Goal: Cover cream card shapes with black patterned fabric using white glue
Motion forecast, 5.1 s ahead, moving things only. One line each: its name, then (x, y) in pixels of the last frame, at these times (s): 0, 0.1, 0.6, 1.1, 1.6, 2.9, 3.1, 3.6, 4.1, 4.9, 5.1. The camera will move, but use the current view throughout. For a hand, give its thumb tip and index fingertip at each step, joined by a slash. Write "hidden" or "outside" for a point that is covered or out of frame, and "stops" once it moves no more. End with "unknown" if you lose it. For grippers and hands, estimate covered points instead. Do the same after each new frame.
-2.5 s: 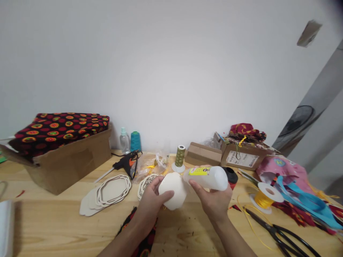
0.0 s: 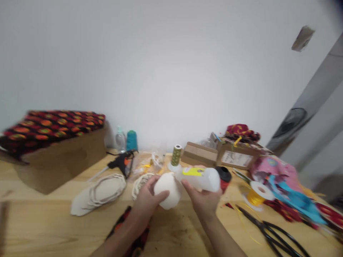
white glue bottle with yellow label: (200, 178) (202, 178) (205, 178) (207, 177) (205, 179) (205, 175) (205, 175) (206, 175) (203, 176) (200, 178) (197, 180)
cream card shape: (168, 191) (169, 191) (169, 190) (168, 188) (168, 188) (164, 184) (165, 185) (165, 183) (161, 181) (159, 180) (158, 179)
left hand: (174, 190)/(168, 181) (173, 190)/(168, 181) (173, 189)/(167, 180) (170, 187)/(165, 177) (170, 186)/(165, 175) (167, 182)/(159, 171) (169, 183)/(160, 172) (168, 181)/(159, 170) (164, 179)/(156, 168) (160, 177)/(153, 168) (160, 178)/(153, 169)
right hand: (185, 179)/(197, 171) (186, 179)/(196, 172) (187, 179)/(198, 171) (190, 179)/(202, 169) (188, 179)/(199, 169) (190, 176)/(198, 168) (188, 176)/(196, 168) (190, 177)/(199, 168) (188, 177)/(197, 172) (184, 182)/(191, 174) (181, 185)/(187, 176)

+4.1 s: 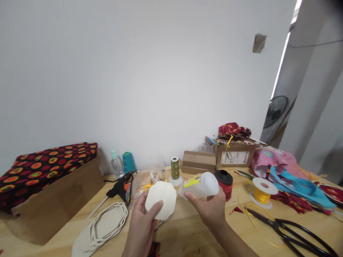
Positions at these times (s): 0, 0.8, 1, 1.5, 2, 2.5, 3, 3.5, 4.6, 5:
white glue bottle with yellow label: (200, 186) (197, 189) (194, 192) (195, 193) (198, 190) (194, 197) (193, 198) (187, 202) (203, 184) (203, 185)
cream card shape: (161, 201) (159, 199) (158, 199) (157, 198) (158, 200) (158, 200) (157, 199) (157, 198) (167, 206) (165, 204)
left hand: (163, 198)/(154, 188) (159, 196)/(151, 187) (159, 197)/(151, 189) (158, 196)/(151, 187) (159, 197)/(152, 188) (160, 197)/(153, 188) (159, 197)/(152, 188) (158, 196)/(150, 189) (168, 201)/(162, 189) (167, 201)/(160, 189)
right hand: (185, 191)/(194, 183) (182, 197)/(188, 187) (179, 201)/(185, 189) (179, 203)/(186, 188) (183, 196)/(189, 183) (180, 207)/(186, 192) (176, 210)/(184, 194) (172, 217)/(180, 197) (188, 191)/(197, 176) (187, 191)/(197, 178)

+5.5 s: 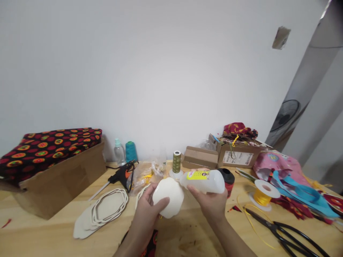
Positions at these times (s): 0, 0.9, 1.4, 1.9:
white glue bottle with yellow label: (205, 181) (210, 180) (197, 203) hidden
cream card shape: (168, 198) (171, 201) (166, 197) (133, 198)
left hand: (170, 196)/(164, 185) (173, 199)/(168, 189) (168, 193)/(163, 184) (132, 199)/(133, 185)
right hand: (188, 186)/(199, 172) (194, 181)/(204, 168) (206, 196)/(197, 190) unknown

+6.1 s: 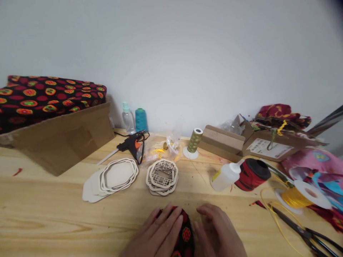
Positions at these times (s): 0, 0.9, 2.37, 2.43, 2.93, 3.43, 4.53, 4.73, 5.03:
small black patterned fabric piece: (180, 233) (175, 245) (168, 239) (169, 240) (158, 211) (175, 182) (175, 190) (174, 190) (171, 185)
left hand: (166, 248)/(186, 227) outside/(181, 235) (138, 244)/(164, 235) (139, 243)/(164, 235) (163, 196)/(163, 191) (180, 168)/(180, 163) (175, 170)/(176, 166) (175, 169)/(176, 167) (172, 165)/(172, 163)
right hand: (199, 224)/(200, 213) outside (181, 225)/(179, 195) (180, 224)/(179, 193) (176, 210)/(186, 171) (186, 178)/(186, 173) (186, 172)/(177, 171) (179, 176)/(178, 172) (179, 194)/(174, 177)

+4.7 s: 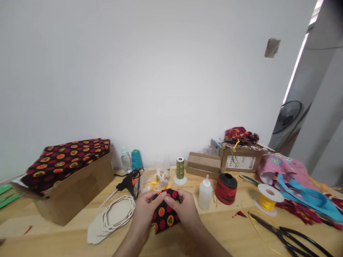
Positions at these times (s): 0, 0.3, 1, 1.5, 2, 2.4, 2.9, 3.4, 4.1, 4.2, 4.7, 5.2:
small black patterned fabric piece: (165, 211) (162, 207) (161, 196) (160, 193) (160, 193) (159, 192) (159, 192) (163, 192) (170, 191) (171, 190) (169, 190) (173, 195)
left hand: (165, 194)/(166, 193) (162, 190)/(163, 190) (169, 200)/(164, 187) (168, 197)/(162, 186) (167, 197)/(163, 188) (165, 194)/(161, 187) (165, 194)/(161, 184) (170, 202)/(165, 185) (172, 204)/(165, 182) (171, 201)/(167, 185) (169, 198)/(170, 192) (175, 201)/(174, 198)
right hand: (166, 197)/(167, 196) (166, 209)/(163, 200) (170, 194)/(174, 193) (169, 194)/(176, 200) (164, 203)/(169, 206) (164, 202)/(168, 211) (163, 202)/(169, 209) unknown

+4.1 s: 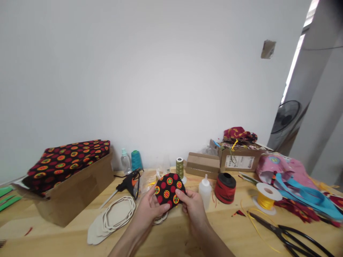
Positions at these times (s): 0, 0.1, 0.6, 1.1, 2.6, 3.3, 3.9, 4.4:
small black patterned fabric piece: (169, 191) (170, 190) (169, 189) (172, 194) (161, 201) (159, 200) (156, 199) (161, 199)
left hand: (171, 203)/(164, 182) (170, 200)/(166, 185) (168, 198)/(169, 192) (174, 201)/(173, 198) (167, 196)/(163, 191) (166, 196)/(162, 193) (162, 195)/(157, 191) (164, 193)/(161, 187)
right hand: (177, 189)/(178, 197) (177, 188)/(179, 197) (167, 200)/(170, 190) (178, 187)/(176, 193) (173, 195)/(172, 195) (174, 195)/(173, 195) (183, 191)/(180, 197) unknown

